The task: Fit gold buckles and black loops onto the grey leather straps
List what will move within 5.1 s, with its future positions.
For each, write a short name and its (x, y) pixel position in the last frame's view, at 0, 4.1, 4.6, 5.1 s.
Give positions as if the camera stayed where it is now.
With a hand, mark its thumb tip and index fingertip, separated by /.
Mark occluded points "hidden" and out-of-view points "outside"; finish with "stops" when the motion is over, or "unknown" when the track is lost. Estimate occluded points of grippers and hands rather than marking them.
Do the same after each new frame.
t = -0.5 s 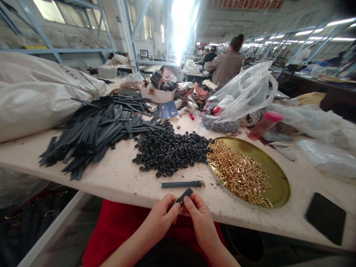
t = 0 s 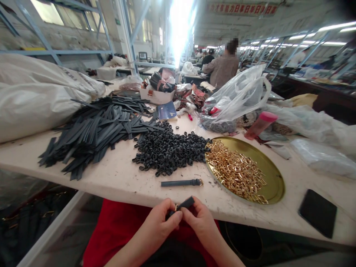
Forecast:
grey leather strap: (181, 207) hidden hidden (189, 226)

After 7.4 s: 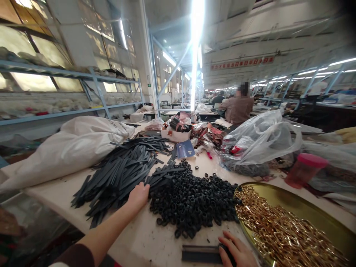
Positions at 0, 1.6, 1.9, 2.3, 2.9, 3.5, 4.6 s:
grey leather strap: (204, 257) (206, 266) stops
grey leather strap: hidden hidden (207, 264) outside (172, 253) outside outside
black loop: hidden hidden hidden hidden hidden (217, 244) outside
left hand: (145, 191)/(147, 190) (138, 199)/(143, 195) outside outside (174, 248)/(184, 239) (138, 254)/(143, 245) outside
right hand: (221, 252)/(219, 242) (232, 250)/(229, 239) (227, 242)/(223, 244) (217, 251)/outside (220, 224)/(221, 225) (217, 246)/(217, 239) (214, 265)/(213, 263)

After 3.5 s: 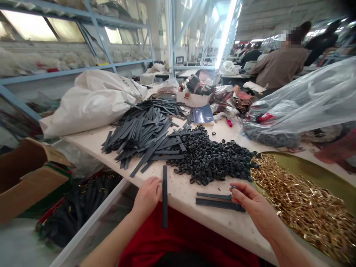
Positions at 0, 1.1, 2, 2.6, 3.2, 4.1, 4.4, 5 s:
grey leather strap: (165, 197) (196, 221) (206, 210) (226, 255) (232, 202) (247, 191) (239, 196) (227, 204)
gold buckle: hidden hidden hidden hidden hidden (261, 192) (243, 206) (240, 217)
black loop: (232, 189) (224, 202) (216, 203) (232, 252) hidden hidden hidden hidden
left hand: (160, 187)/(164, 182) (206, 213)/(204, 209) (203, 215)/(202, 223) (223, 263)/outside (233, 202)/(230, 210) (250, 195)/(245, 202) (240, 200)/(235, 208) (230, 211)/(231, 215)
right hand: (233, 190)/(231, 186) (229, 201)/(226, 200) (221, 203)/(215, 200) (234, 251)/(229, 244) (285, 190)/(279, 189) (269, 188)/(263, 191) (247, 206)/(243, 202) (238, 221)/(234, 203)

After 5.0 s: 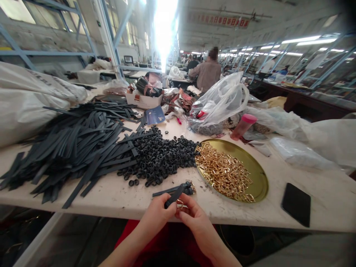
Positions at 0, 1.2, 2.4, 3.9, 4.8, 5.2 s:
grey leather strap: (173, 198) (185, 203) (181, 204) (176, 185) (170, 217) (169, 206)
gold buckle: (181, 205) (187, 198) (175, 209) hidden (176, 212) (179, 201)
left hand: (175, 204)/(177, 206) (179, 210)/(178, 218) (180, 210)/(176, 218) (176, 188)/(176, 195) (172, 215)/(170, 211) (177, 210)/(174, 211)
right hand: (179, 210)/(178, 195) (191, 199)/(189, 196) (180, 207)/(180, 212) (183, 178)/(185, 184) (177, 214)/(175, 217) (177, 200)/(182, 207)

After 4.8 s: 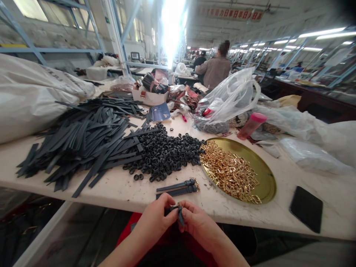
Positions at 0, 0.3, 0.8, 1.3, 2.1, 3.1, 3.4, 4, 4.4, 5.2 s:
grey leather strap: (175, 211) (174, 201) (190, 212) (206, 223) (183, 223) (160, 191) stops
grey leather strap: hidden hidden hidden hidden hidden hidden hidden (170, 219) (172, 212) (173, 210)
gold buckle: (179, 208) (183, 199) hidden hidden hidden hidden hidden hidden hidden hidden
black loop: hidden hidden hidden hidden hidden hidden hidden hidden (188, 173) (188, 184)
right hand: (181, 210)/(178, 213) (181, 196)/(186, 204) unknown

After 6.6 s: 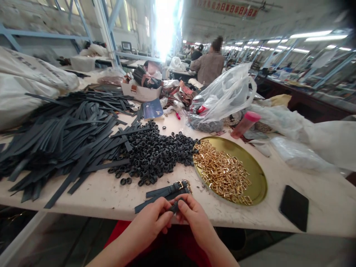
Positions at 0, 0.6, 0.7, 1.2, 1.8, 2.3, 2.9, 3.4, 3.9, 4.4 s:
grey leather strap: (173, 209) (168, 198) (168, 198) (183, 196) (176, 204) (173, 202) (177, 201) (176, 208) (177, 216) (164, 197)
gold buckle: hidden hidden hidden (195, 185) (182, 200) (179, 199) (173, 204) (172, 213) (168, 214) (160, 201)
left hand: (171, 214)/(171, 219) (169, 198)/(171, 204) (170, 198)/(172, 207) (183, 200)/(184, 210) (179, 207)/(182, 215) (174, 203)/(177, 211) (174, 210)/(174, 216) (174, 214)/(173, 226) (171, 219)/(170, 231) (166, 206)/(166, 196)
right hand: (177, 203)/(175, 204) (193, 190)/(193, 194) (206, 178)/(207, 182) (198, 184)/(199, 189) (184, 198)/(183, 197) (181, 197)/(181, 200) (177, 203)/(177, 207) (178, 208)/(173, 210) (176, 218)/(178, 220) (170, 184)/(167, 192)

